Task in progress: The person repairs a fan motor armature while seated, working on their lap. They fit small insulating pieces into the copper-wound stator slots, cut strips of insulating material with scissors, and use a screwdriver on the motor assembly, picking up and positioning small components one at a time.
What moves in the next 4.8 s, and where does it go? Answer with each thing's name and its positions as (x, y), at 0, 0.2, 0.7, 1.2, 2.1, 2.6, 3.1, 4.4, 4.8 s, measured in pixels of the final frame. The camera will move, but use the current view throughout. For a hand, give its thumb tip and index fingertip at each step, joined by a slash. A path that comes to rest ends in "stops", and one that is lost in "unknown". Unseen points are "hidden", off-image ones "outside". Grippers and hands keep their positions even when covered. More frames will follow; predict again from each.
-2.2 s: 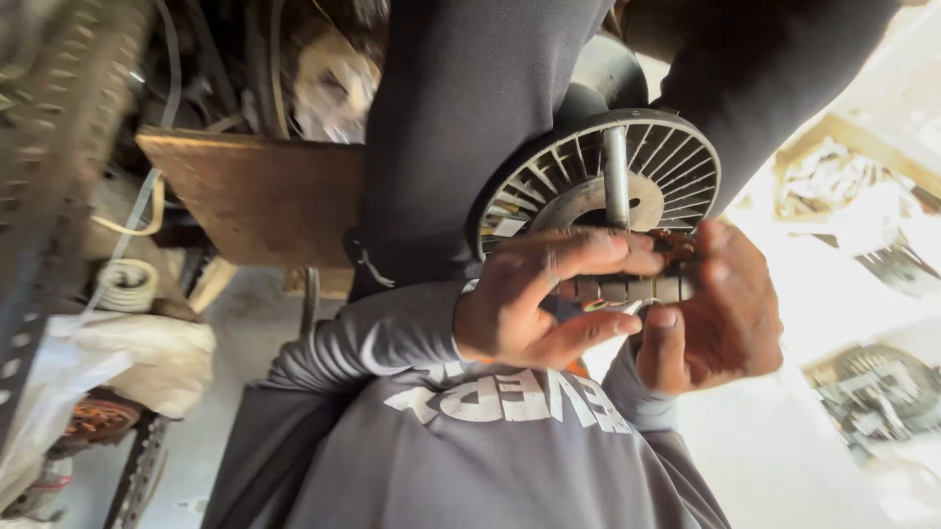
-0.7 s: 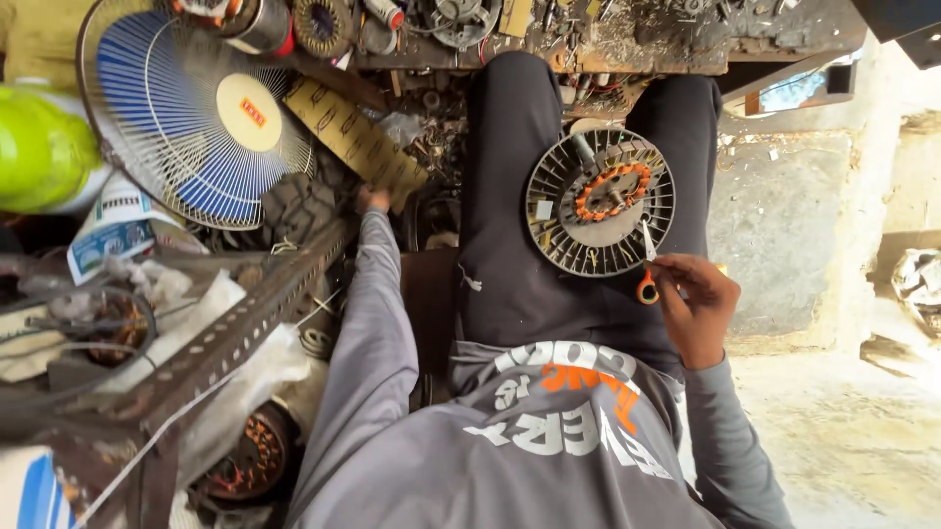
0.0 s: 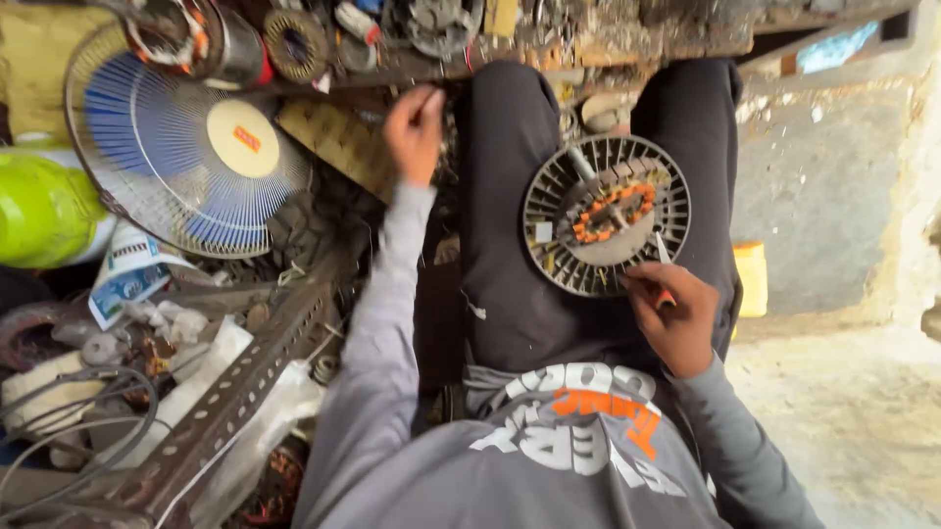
orange-handled scissors: (665, 272) (678, 282) (678, 282) (678, 282) (678, 282) (678, 282) (689, 288) (644, 357) (643, 362)
small yellow insulation paper piece: hidden hidden hidden (611, 304) (631, 353) (636, 355) (618, 348) (608, 357) (610, 361)
left hand: (436, 103)/(431, 96) (544, 0)/outside outside (589, 307)/(592, 307) (615, 362)/(623, 351) (626, 370)/(628, 359) (606, 357)/(608, 351) (595, 364)/(600, 363) (598, 367)/(603, 363)
right hand: (633, 280)/(636, 271) (636, 283)/(640, 274) (658, 293)/(663, 285) (660, 347)/(668, 340) (643, 357)/(657, 347) (641, 362)/(652, 343) (690, 325)/(696, 312) (656, 405)/(636, 361) (659, 410)/(634, 365)

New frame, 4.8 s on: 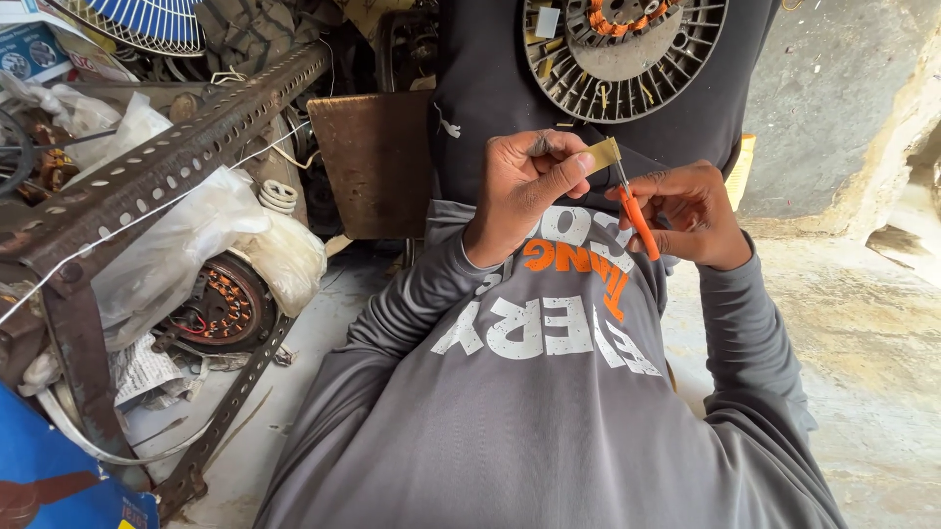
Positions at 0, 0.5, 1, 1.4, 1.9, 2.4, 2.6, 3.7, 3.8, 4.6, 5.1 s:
orange-handled scissors: (628, 195) (627, 196) (632, 195) (631, 196) (631, 195) (624, 191) (623, 191) (690, 113) (687, 114) (694, 111) (694, 111)
small yellow insulation paper piece: (601, 154) (598, 153) (600, 153) (600, 151) (600, 151) (592, 151) (588, 151) (583, 93) (580, 81) (555, 57) (555, 57)
left hand: (587, 159)/(592, 160) (583, 157)/(588, 160) (589, 158)/(591, 160) (586, 154)/(591, 161) (585, 155)/(589, 160) (583, 154)/(587, 157) (580, 155)/(584, 158) (575, 91)/(568, 87) (571, 83)/(567, 78) (589, 164)/(595, 148) (561, 169)/(560, 177)
right hand: (635, 242)/(620, 188) (636, 242)/(617, 191) (642, 242)/(626, 189) (639, 246)/(620, 194) (642, 244)/(624, 190) (632, 243)/(620, 186) (626, 240)/(616, 185) (674, 141)/(693, 110) (679, 139)/(695, 105) (603, 169)/(599, 159) (595, 202)/(601, 177)

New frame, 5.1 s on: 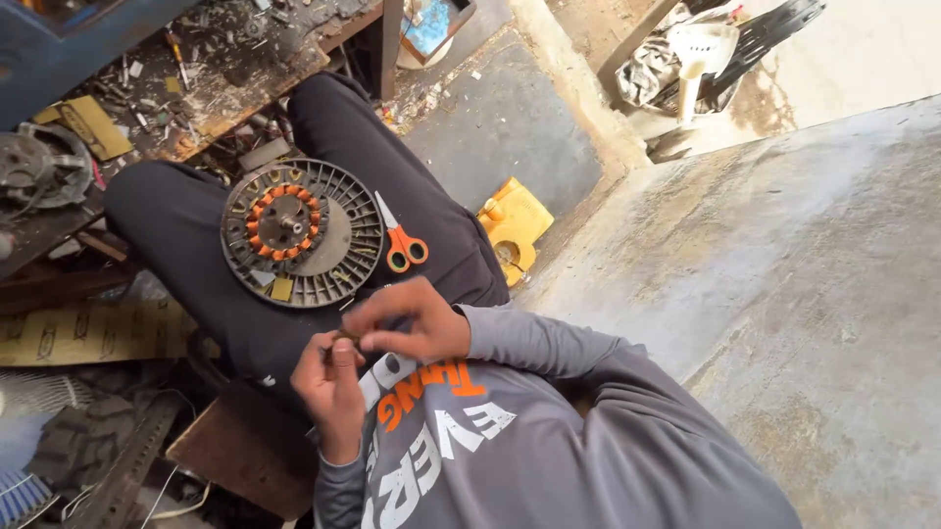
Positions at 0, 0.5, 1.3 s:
narrow insulation strip: (350, 339) (373, 333) (382, 338)
left hand: (345, 339)/(354, 341) (363, 339)/(363, 334) (375, 343)/(370, 343)
right hand: (373, 345)/(357, 332) (383, 328)/(377, 325) (392, 331)/(390, 329)

